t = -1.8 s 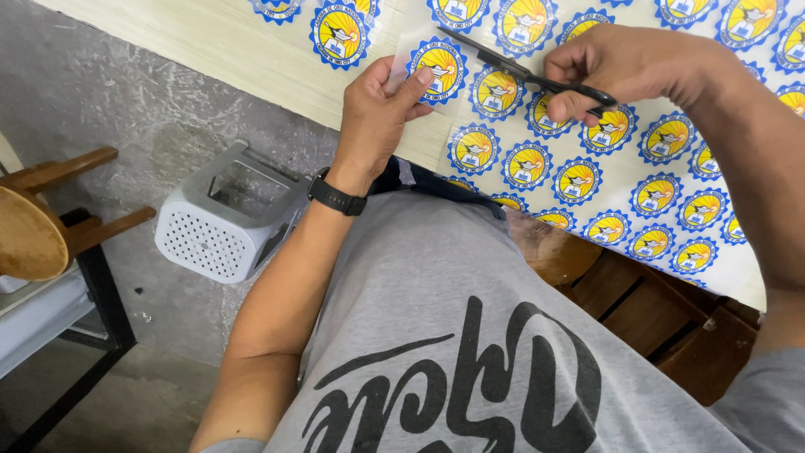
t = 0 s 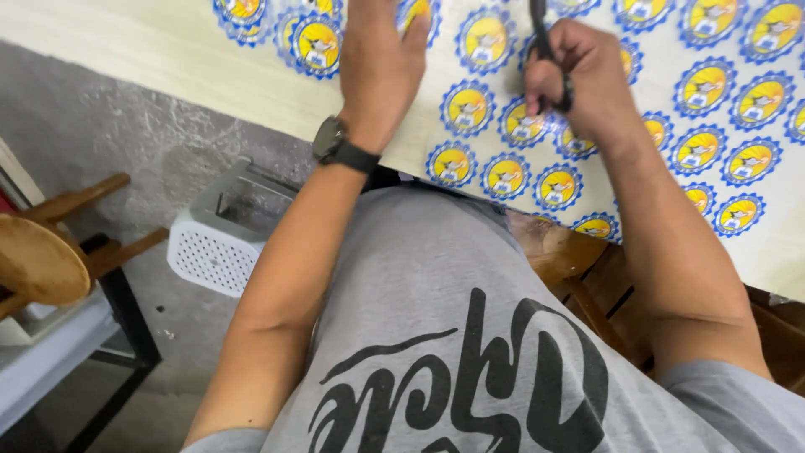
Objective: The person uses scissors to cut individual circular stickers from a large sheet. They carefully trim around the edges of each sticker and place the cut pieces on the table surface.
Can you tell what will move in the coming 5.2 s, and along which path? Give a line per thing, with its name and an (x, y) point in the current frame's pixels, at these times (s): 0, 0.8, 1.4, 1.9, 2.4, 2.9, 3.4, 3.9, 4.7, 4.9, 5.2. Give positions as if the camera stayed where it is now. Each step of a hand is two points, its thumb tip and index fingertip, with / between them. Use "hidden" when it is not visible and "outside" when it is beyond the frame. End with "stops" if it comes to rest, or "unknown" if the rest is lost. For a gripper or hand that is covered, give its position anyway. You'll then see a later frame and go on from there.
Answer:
black scissors: (545, 48) (496, 92) (489, 95) (492, 98) (480, 95) (480, 97) (470, 86) (467, 86) (548, 46) (542, 64) (516, 76)
large sheet of stickers: (610, 107) (581, 130) (583, 131) (587, 131) (584, 131) (585, 133) (581, 133) (578, 133) (597, 129) stops
round blue and yellow sticker: (416, 18) (393, 100) (397, 102) (400, 103) (401, 105) (404, 105) (406, 110) (405, 111) (301, 53) stops
round blue and yellow sticker: hidden (421, 34) (421, 34) (421, 34) (421, 34) (421, 34) (421, 34) (421, 34) (421, 34) (421, 34) (404, 63)
left hand: (428, 19)/outside (389, 102)/(386, 104) (391, 105)/(393, 91) (393, 103)/(394, 92) (394, 106)/(396, 97) (396, 107)/(398, 93) (396, 111)/(401, 102) (392, 113)/(397, 109) (412, 25)/outside (445, 33)/outside (412, 57)/(385, 54)
right hand: (515, 69)/(531, 73) (522, 137)/(547, 128) (512, 135)/(540, 125) (520, 143)/(541, 131) (505, 137)/(523, 129) (502, 137)/(522, 130) (495, 123)/(521, 112) (493, 123)/(517, 108) (523, 87)/(540, 85) (510, 100)/(536, 96) (525, 136)/(527, 133)

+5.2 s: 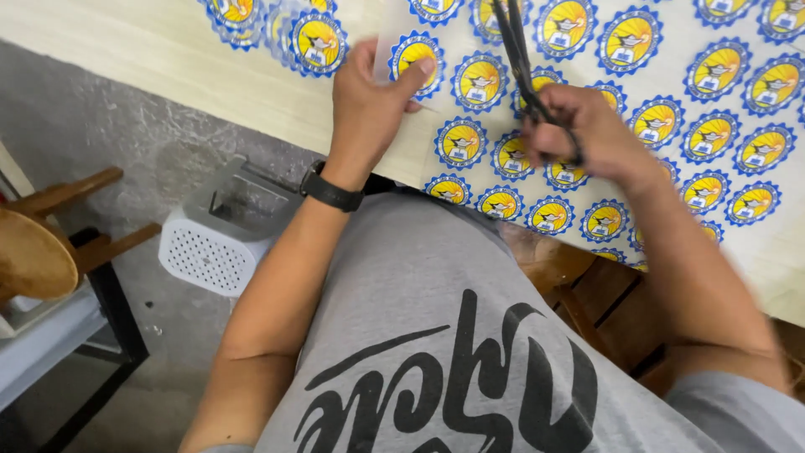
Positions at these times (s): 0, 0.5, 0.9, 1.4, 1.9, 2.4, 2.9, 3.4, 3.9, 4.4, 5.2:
black scissors: (525, 82) (518, 69) (503, 66) (506, 69) (491, 66) (475, 63) (492, 37) (565, 51) (546, 106) (509, 79) (502, 83)
large sheet of stickers: (604, 132) (588, 125) (590, 126) (595, 128) (593, 128) (594, 130) (615, 127) (615, 127) (604, 124) stops
round blue and yellow sticker: (415, 65) (407, 75) (408, 77) (410, 78) (407, 83) (408, 87) (312, 42) (311, 27) stops
round blue and yellow sticker: (435, 3) (435, 3) (435, 3) (435, 3) (435, 3) (435, 3) (435, 3) (435, 3) (412, 73) (406, 76) (407, 79)
left hand: (423, 59)/(397, 56) (395, 78)/(400, 80) (396, 80)/(401, 75) (400, 80)/(402, 83) (397, 85)/(375, 109) (396, 91)/(394, 102) (306, 33)/(270, 33) (450, 14)/outside (406, 78)/(399, 83) (397, 83)/(390, 70) (400, 84)/(392, 74)
right hand: (532, 141)/(533, 139) (548, 115)/(574, 103) (528, 109)/(561, 92) (537, 116)/(557, 99) (519, 105)/(542, 91) (502, 102)/(527, 88) (504, 96)/(515, 77) (532, 82)/(548, 79) (587, 148)/(590, 153) (537, 110)/(566, 114) (523, 117)/(547, 117)

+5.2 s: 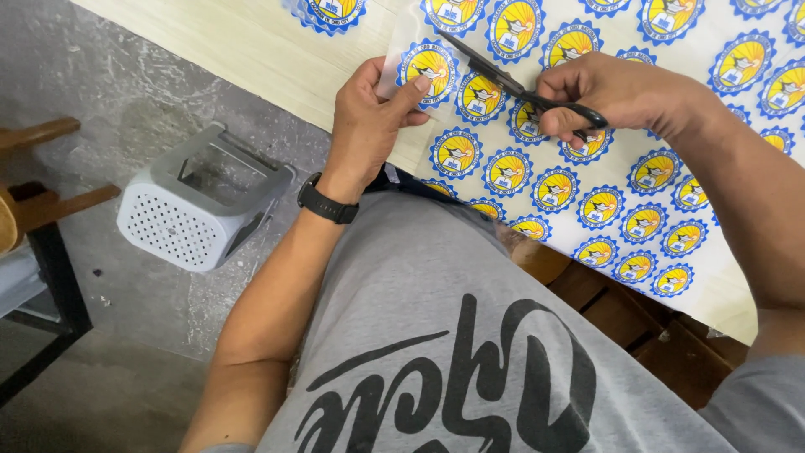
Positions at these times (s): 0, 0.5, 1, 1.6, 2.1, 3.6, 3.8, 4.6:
black scissors: (521, 92) (522, 89) (517, 89) (519, 87) (521, 84) (448, 172) (439, 163) (444, 116)
large sheet of stickers: (599, 141) (599, 141) (610, 138) (610, 149) (608, 148) (583, 168) stops
round blue and yellow sticker: (426, 74) (426, 76) (433, 82) (435, 89) (431, 96) (346, 29) stops
round blue and yellow sticker: (453, 5) (453, 5) (453, 5) (453, 5) (453, 5) (440, 30) (438, 34) (441, 23)
left hand: (425, 80)/(415, 67) (427, 83)/(415, 71) (432, 88)/(423, 79) (434, 96)/(426, 83) (432, 102)/(423, 91) (446, 11)/outside (444, 15)/outside (446, 19)/outside
right hand: (538, 128)/(558, 131) (546, 136)/(559, 129) (539, 129)/(556, 126) (540, 123)/(557, 124) (550, 125)/(571, 114) (459, 192)/(436, 213) (448, 178)/(425, 201) (420, 135)/(424, 166)

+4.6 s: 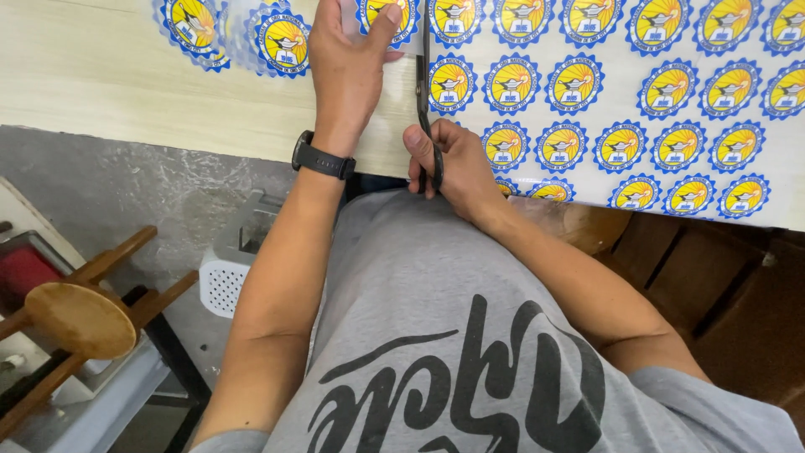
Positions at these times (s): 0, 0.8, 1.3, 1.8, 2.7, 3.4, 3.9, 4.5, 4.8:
black scissors: (423, 101) (428, 94) (432, 91) (434, 78) (438, 59) (437, 34) (442, 24) (443, 19) (445, 8)
large sheet of stickers: (601, 103) (599, 106) (591, 119) (600, 119) (602, 120) (600, 113) stops
round blue and yellow sticker: (386, 15) (389, 18) (401, 50) (402, 37) (398, 34) stops
left hand: (394, 10)/outside (397, 11)/outside (400, 29)/(387, 18) (403, 20)/(389, 3) (406, 22)/(386, 5) (403, 23)/(386, 19) (404, 27)/(386, 18) stops
right hand: (405, 128)/(423, 156) (409, 117)/(433, 142) (413, 102)/(439, 131) (414, 85)/(440, 113) (414, 51)/(436, 87) (413, 13)/(430, 57) outside/(434, 43) outside/(427, 42) outside/(430, 20)

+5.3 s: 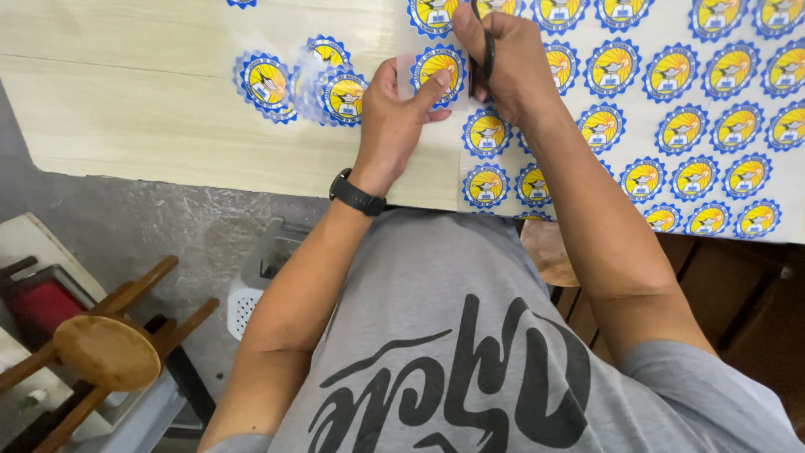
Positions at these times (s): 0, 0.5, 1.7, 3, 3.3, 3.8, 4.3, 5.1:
black scissors: (478, 28) (518, 47) (511, 54) (478, 58) (478, 57) (487, 62) (582, 14) (541, 27)
large sheet of stickers: (626, 123) (604, 87) (594, 108) (593, 107) (599, 108) (627, 103) (628, 110) (613, 115)
round blue and yellow sticker: (439, 76) (401, 74) (405, 88) (408, 91) (414, 91) (368, 100) (337, 133) (337, 133)
round blue and yellow sticker: (435, 10) (435, 10) (435, 10) (435, 10) (435, 10) (435, 10) (435, 28) (424, 59)
left hand: (446, 73)/(430, 60) (418, 70)/(396, 59) (421, 87)/(402, 74) (424, 88)/(404, 81) (423, 86)/(399, 77) (349, 76)/(321, 74) (445, 36)/(404, 27) (418, 57)/(404, 48)
right hand: (453, 12)/(469, 53) (557, 67)/(561, 99) (550, 88)/(572, 67) (510, 86)/(531, 76) (511, 89)/(525, 73) (515, 111)/(538, 84) (614, 67)/(631, 51) (578, 65)/(601, 51)

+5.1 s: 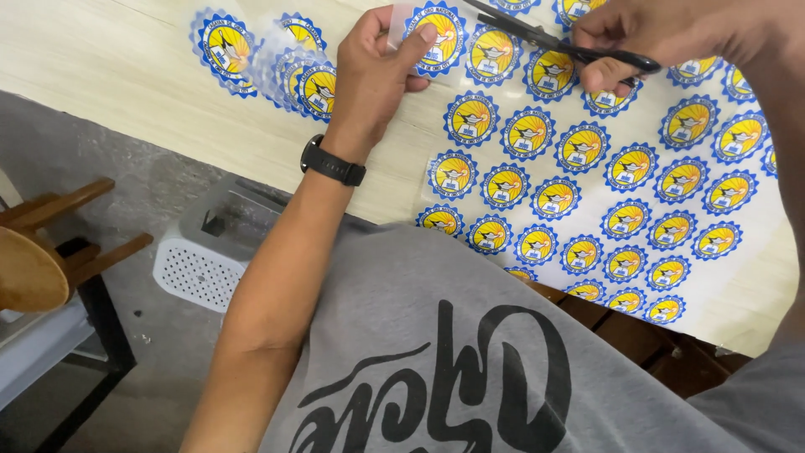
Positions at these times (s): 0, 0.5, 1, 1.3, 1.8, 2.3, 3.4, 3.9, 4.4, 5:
black scissors: (556, 44) (547, 37) (535, 39) (529, 41) (523, 41) (516, 34) (549, 68) (539, 103) (553, 11) (544, 9)
large sheet of stickers: (597, 151) (593, 153) (588, 153) (588, 153) (589, 156) (587, 158) (625, 173) (607, 180) (583, 140) (576, 133)
round blue and yellow sticker: (435, 38) (435, 44) (435, 47) (435, 48) (438, 50) (437, 54) (331, 44) stops
left hand: (430, 34)/(417, 20) (429, 39)/(419, 11) (429, 44)/(420, 23) (430, 45)/(421, 25) (432, 49)/(420, 30) (432, 51)/(426, 36) unknown
right hand: (579, 93)/(603, 85) (578, 80)/(597, 72) (573, 80)/(580, 75) (566, 83)/(580, 79) (563, 80)/(566, 79) (547, 73)/(558, 68) (524, 96)/(536, 97) (561, 133)/(540, 155) (577, 38)/(580, 65) (574, 46)/(587, 53)

